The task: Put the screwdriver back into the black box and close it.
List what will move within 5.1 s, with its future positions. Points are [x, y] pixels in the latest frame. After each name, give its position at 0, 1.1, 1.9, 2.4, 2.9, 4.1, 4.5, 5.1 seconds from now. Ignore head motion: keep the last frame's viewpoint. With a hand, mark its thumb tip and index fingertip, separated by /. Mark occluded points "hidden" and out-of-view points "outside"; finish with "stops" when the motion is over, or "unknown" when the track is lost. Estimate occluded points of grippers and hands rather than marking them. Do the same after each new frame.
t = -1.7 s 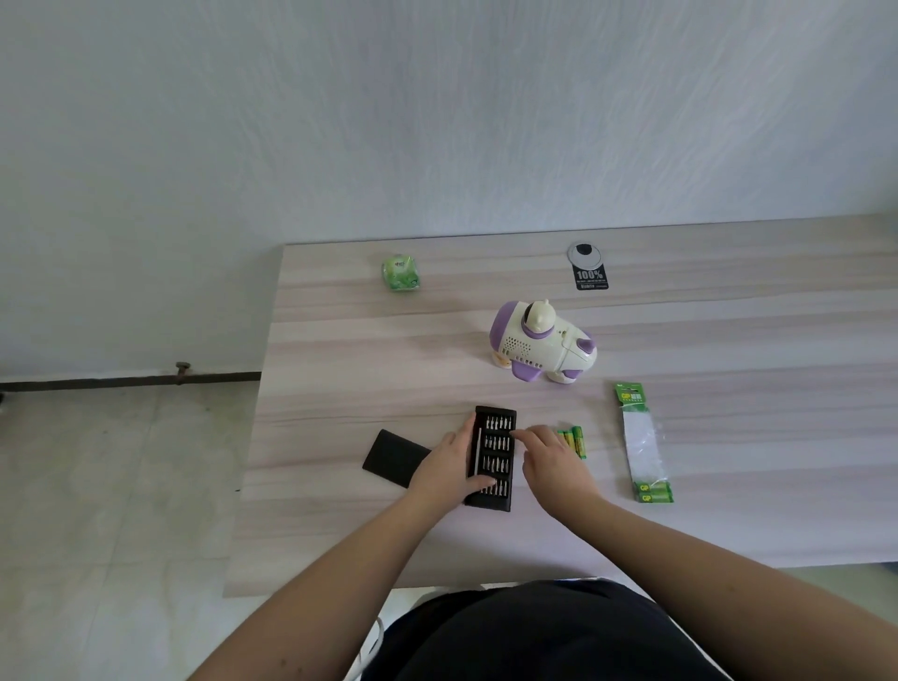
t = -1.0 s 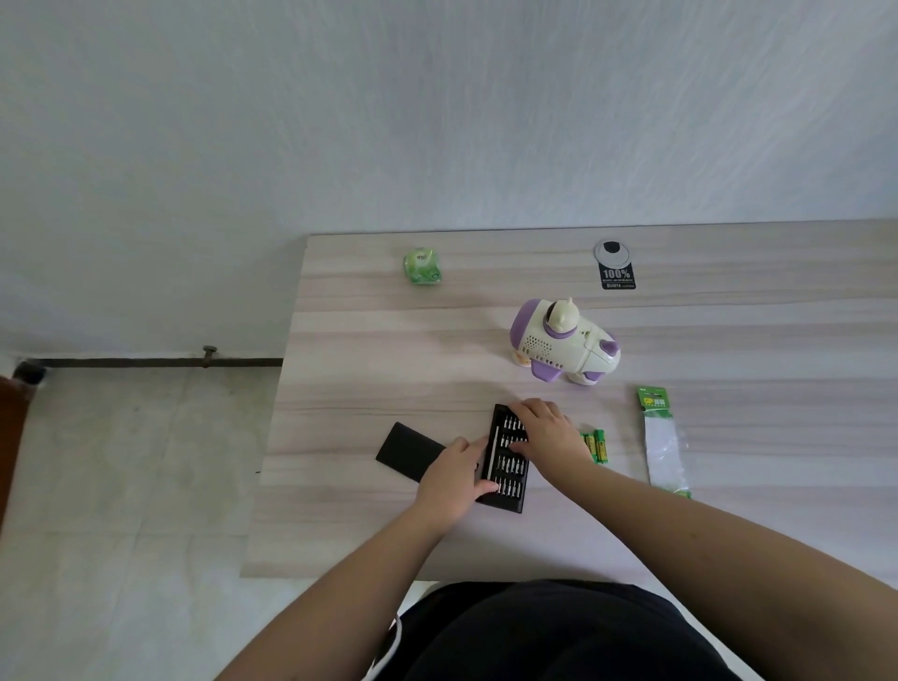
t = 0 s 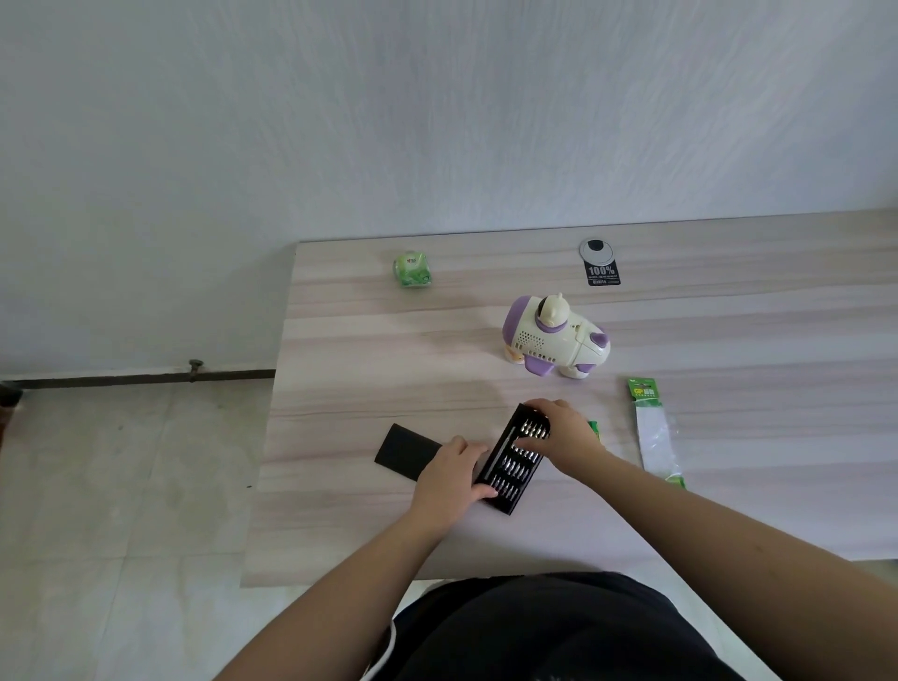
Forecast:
black screwdriver bit tray: [514, 458] [540, 448] [584, 432] [615, 406] [632, 406] [614, 437] [614, 441] [615, 444]
black screwdriver case sleeve: [413, 455] [433, 460] [453, 470] [504, 424] [521, 426] [543, 449] [554, 461] [568, 455]
left hand: [495, 486]/[486, 442] [446, 455]/[405, 418] [498, 491]/[468, 445] [547, 450]/[533, 389] [564, 452]/[549, 389] [559, 427]/[523, 392] [503, 416]/[515, 425] [509, 399]/[523, 404]
right hand: [515, 441]/[524, 403] [559, 436]/[569, 409] [603, 419]/[613, 395] [643, 394]/[650, 368] [659, 389]/[662, 362] [669, 411]/[646, 408] [668, 409]/[645, 410] [674, 399]/[628, 410]

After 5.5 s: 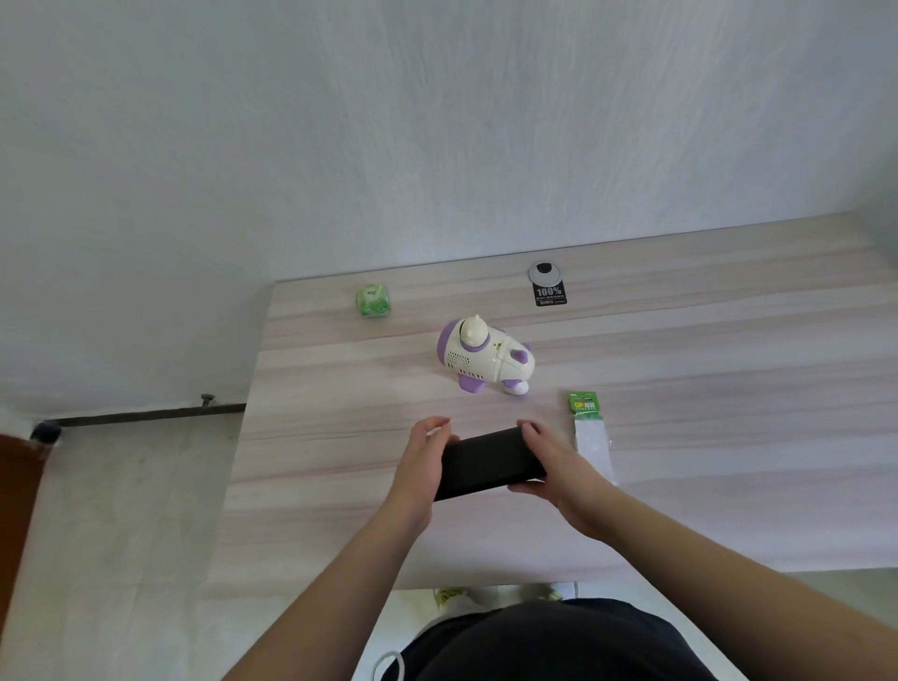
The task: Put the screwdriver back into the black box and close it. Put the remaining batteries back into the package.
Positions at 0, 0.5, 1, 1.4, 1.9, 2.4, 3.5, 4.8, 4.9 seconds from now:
black screwdriver case sleeve: [488, 462] [485, 462] [483, 475] [437, 474] stops
green and clear battery package: [592, 444] [592, 444] [592, 444] [592, 444] [592, 444] [592, 444] [611, 425] [623, 397] [623, 395]
left hand: [449, 424]/[454, 416] [463, 470]/[463, 455] [465, 476]/[467, 464] [426, 480]/[430, 472] [425, 479]/[417, 479] [434, 461]/[427, 467] [597, 454]/[575, 440] [602, 411]/[600, 403] [614, 409]/[599, 396]
right hand: [519, 427]/[510, 427] [504, 440]/[517, 426] [491, 448]/[499, 426] [525, 452]/[522, 442] [523, 474]/[519, 464] [582, 461]/[587, 454] [610, 471]/[619, 466] [626, 439]/[614, 410] [623, 441]/[604, 417]

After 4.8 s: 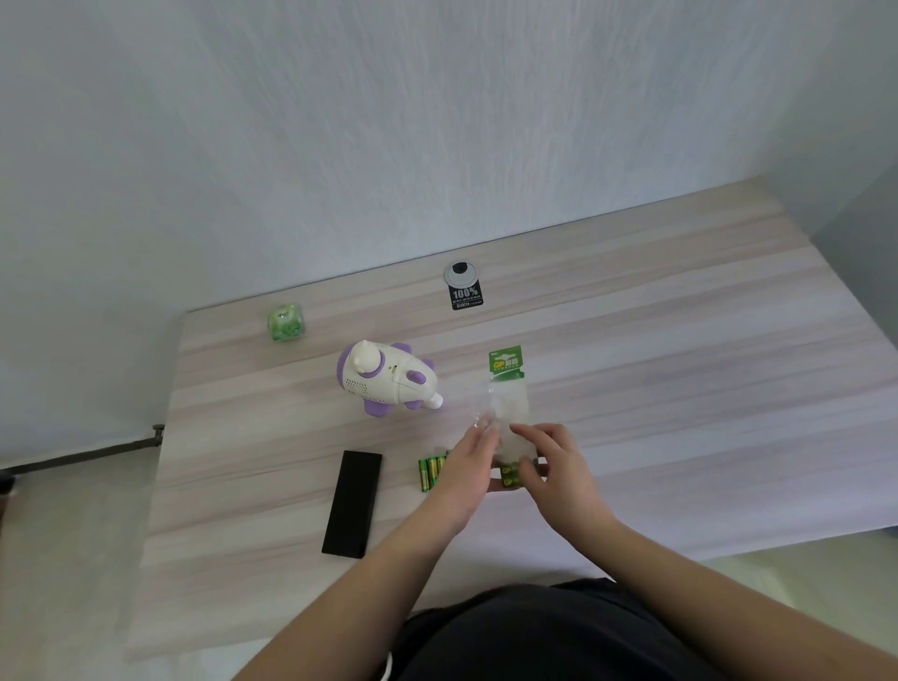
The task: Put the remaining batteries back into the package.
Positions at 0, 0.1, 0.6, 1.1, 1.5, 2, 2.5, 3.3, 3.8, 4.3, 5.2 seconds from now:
green and clear battery package: [512, 416] [511, 414] [499, 424] [477, 458] [426, 486] [380, 487] [380, 478] [394, 479] [393, 492] [397, 499] [382, 488]
green AA battery: [450, 465] [450, 465] [450, 465] [450, 465] [450, 465] [450, 465] [464, 463] [384, 503] [382, 519] [395, 526] [383, 526]
left hand: [499, 429]/[503, 416] [507, 428]/[501, 410] [485, 429]/[489, 415] [454, 459]/[463, 444] [408, 488]/[417, 467] [363, 488]/[378, 479] [362, 479]/[379, 469] [381, 482]/[397, 484] [376, 498]/[393, 498] [380, 508]/[396, 510] [369, 510]/[382, 500]
right hand: [524, 455]/[513, 424] [522, 457]/[503, 433] [500, 476]/[504, 463] [478, 498]/[481, 496] [423, 526]/[433, 525] [454, 460]/[462, 452] [466, 467]/[474, 452] [386, 504]/[380, 485] [386, 519]/[386, 502] [393, 518]/[398, 509] [425, 500]/[394, 493]

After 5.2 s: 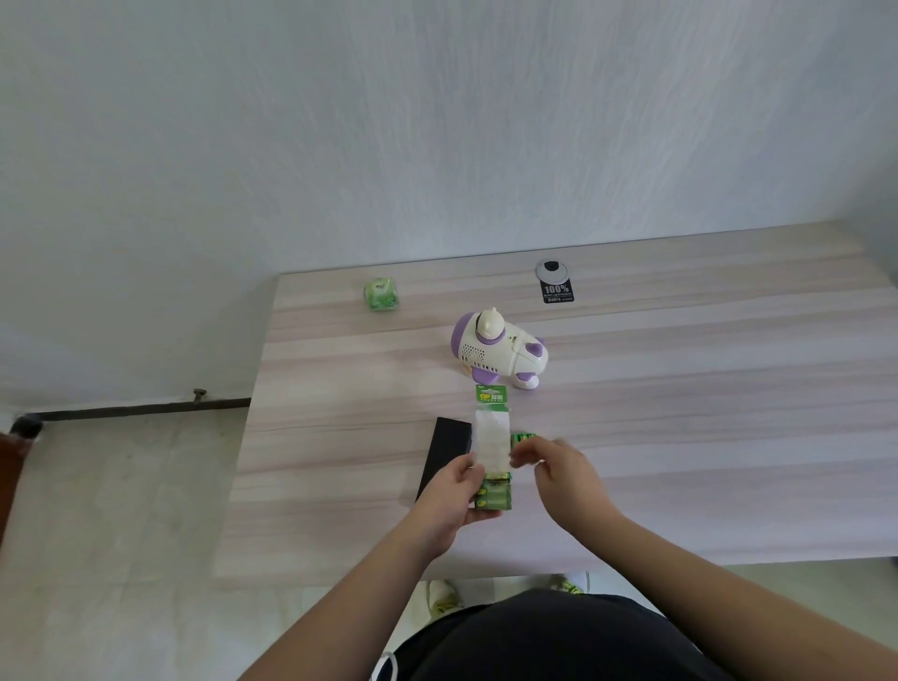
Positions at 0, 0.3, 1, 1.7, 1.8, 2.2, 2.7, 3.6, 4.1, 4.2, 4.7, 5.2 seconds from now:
green and clear battery package: [492, 448] [481, 444] [474, 435] [484, 438] [488, 441] [487, 444] [473, 444] [468, 444] [478, 447] stops
green AA battery: [494, 483] [483, 478] [473, 470] [485, 474] [488, 478] [490, 485] [474, 485] [471, 484] [480, 487] stops
green AA battery: [534, 448] [534, 448] [540, 447] [497, 451] [490, 455] [489, 470] [476, 474] [473, 473] [481, 476] stops
green AA battery: [525, 438] [525, 438] [525, 438] [525, 438] [525, 438] [525, 438] [525, 438] [538, 447] [499, 449] [498, 448] [511, 441] [489, 448]
left hand: [481, 466]/[489, 461] [469, 464]/[480, 456] [460, 451]/[474, 444] [471, 450]/[486, 447] [473, 450]/[487, 449] [475, 456]/[490, 456] [463, 459]/[473, 461] [460, 459]/[470, 457] [470, 458]/[480, 457] [470, 459]/[480, 458] stops
right hand: [544, 460]/[512, 451] [562, 442]/[546, 433] [538, 447]/[545, 440] [501, 455]/[498, 447] [499, 470]/[495, 458] [491, 465]/[482, 459] [544, 438]/[539, 432] [542, 450]/[544, 446] [505, 456]/[500, 445] [507, 452]/[499, 442] [531, 440]/[520, 435] [502, 454]/[499, 440]

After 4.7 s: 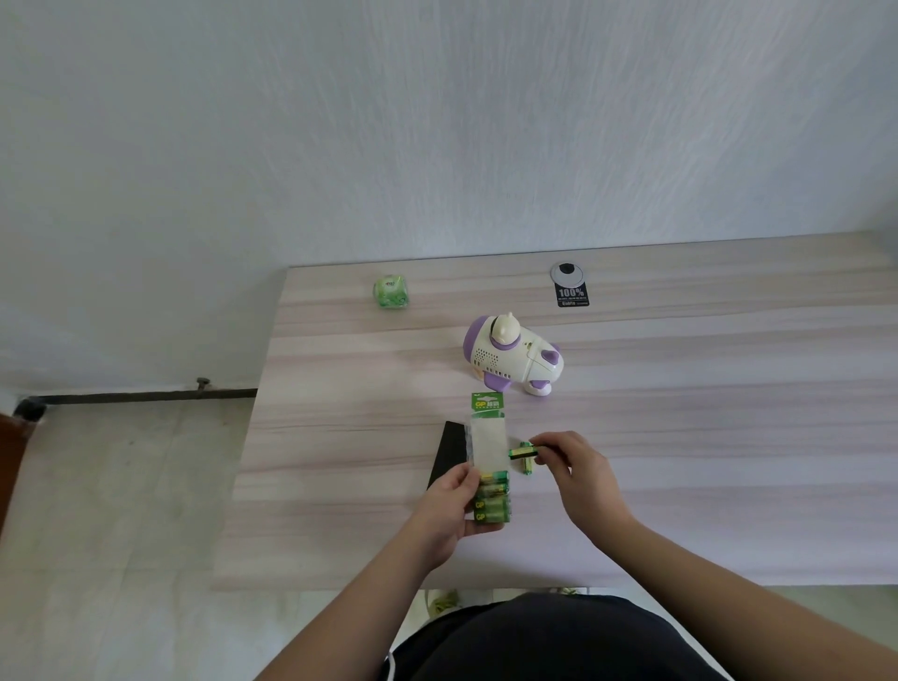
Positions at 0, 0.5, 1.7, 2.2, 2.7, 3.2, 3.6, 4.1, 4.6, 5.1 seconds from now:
green and clear battery package: [490, 458] [493, 454] [493, 456] [493, 454] [492, 446] [483, 447] [478, 447] [479, 443] [493, 439] [505, 445]
green AA battery: [525, 454] [503, 460] [496, 482] [494, 478] [490, 472] [485, 473] [479, 475] [482, 470] [499, 468] [508, 477]
green AA battery: [526, 461] [526, 461] [526, 461] [526, 461] [526, 461] [526, 461] [528, 458] [517, 451] [538, 441] [520, 455]
left hand: [477, 470]/[490, 468] [474, 471]/[496, 472] [482, 469]/[494, 470] [482, 465]/[494, 469] [481, 454]/[495, 457] [475, 460]/[486, 460] [469, 462]/[481, 461] [470, 454]/[485, 459] [484, 453]/[500, 456] [495, 460]/[507, 460]
right hand: [544, 451]/[533, 445] [515, 465]/[512, 451] [506, 487]/[503, 470] [503, 489]/[501, 469] [499, 482]/[500, 460] [541, 451]/[547, 451] [536, 466]/[544, 463] [527, 459]/[523, 449] [535, 446]/[532, 438] [516, 459]/[522, 443]

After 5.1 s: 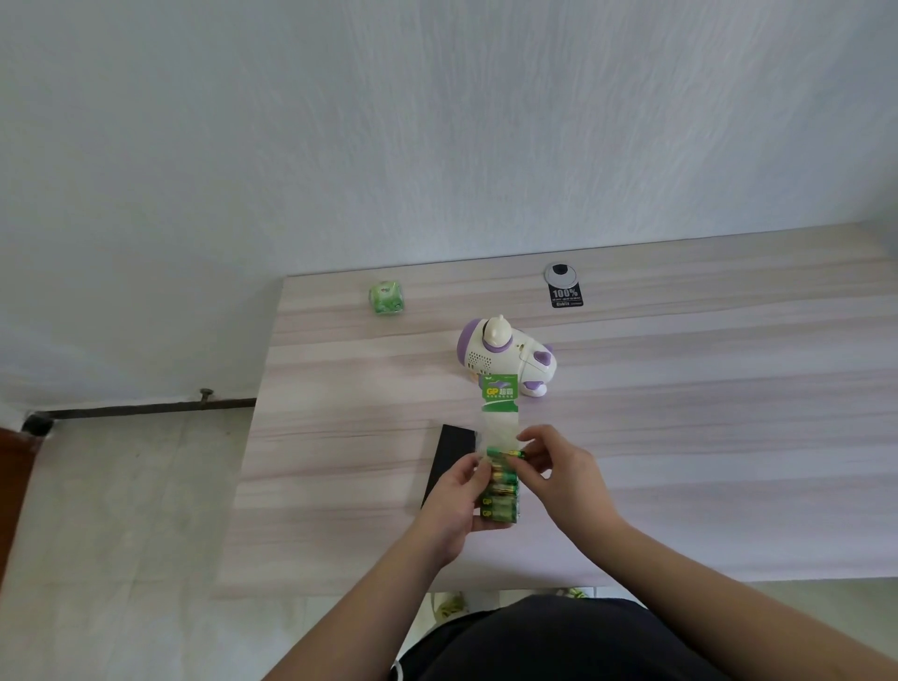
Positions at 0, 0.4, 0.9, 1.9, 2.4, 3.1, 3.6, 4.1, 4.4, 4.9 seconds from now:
green and clear battery package: [500, 447] [501, 452] [498, 461] [496, 455] [485, 445] [477, 437] [468, 442] [471, 447] [474, 452] [487, 459]
green AA battery: [500, 500] [499, 504] [499, 511] [497, 505] [502, 495] [493, 486] [480, 493] [473, 500] [475, 504] [487, 510]
green AA battery: [501, 489] [500, 493] [500, 500] [497, 495] [500, 486] [490, 476] [477, 482] [472, 489] [474, 492] [486, 498]
green AA battery: [502, 479] [503, 482] [502, 489] [497, 485] [496, 476] [486, 466] [474, 471] [472, 477] [473, 480] [486, 487]
green AA battery: [505, 455] [498, 462] [501, 473] [491, 479] [480, 470] [457, 459] [431, 465] [421, 473] [420, 478] [435, 487]
left hand: [490, 461]/[502, 461] [490, 464]/[501, 465] [486, 467]/[500, 471] [487, 460]/[492, 461] [486, 452]/[492, 455] [472, 442]/[481, 442] [460, 445]/[470, 444] [463, 449]/[470, 448] [464, 454]/[471, 451] [478, 456]/[483, 460]
right hand: [509, 460]/[515, 444] [515, 459]/[510, 452] [516, 465]/[507, 457] [503, 458]/[492, 451] [501, 446]/[500, 437] [487, 441]/[490, 434] [482, 450]/[483, 437] [483, 460]/[474, 457] [483, 459]/[477, 457] [496, 464]/[492, 461]

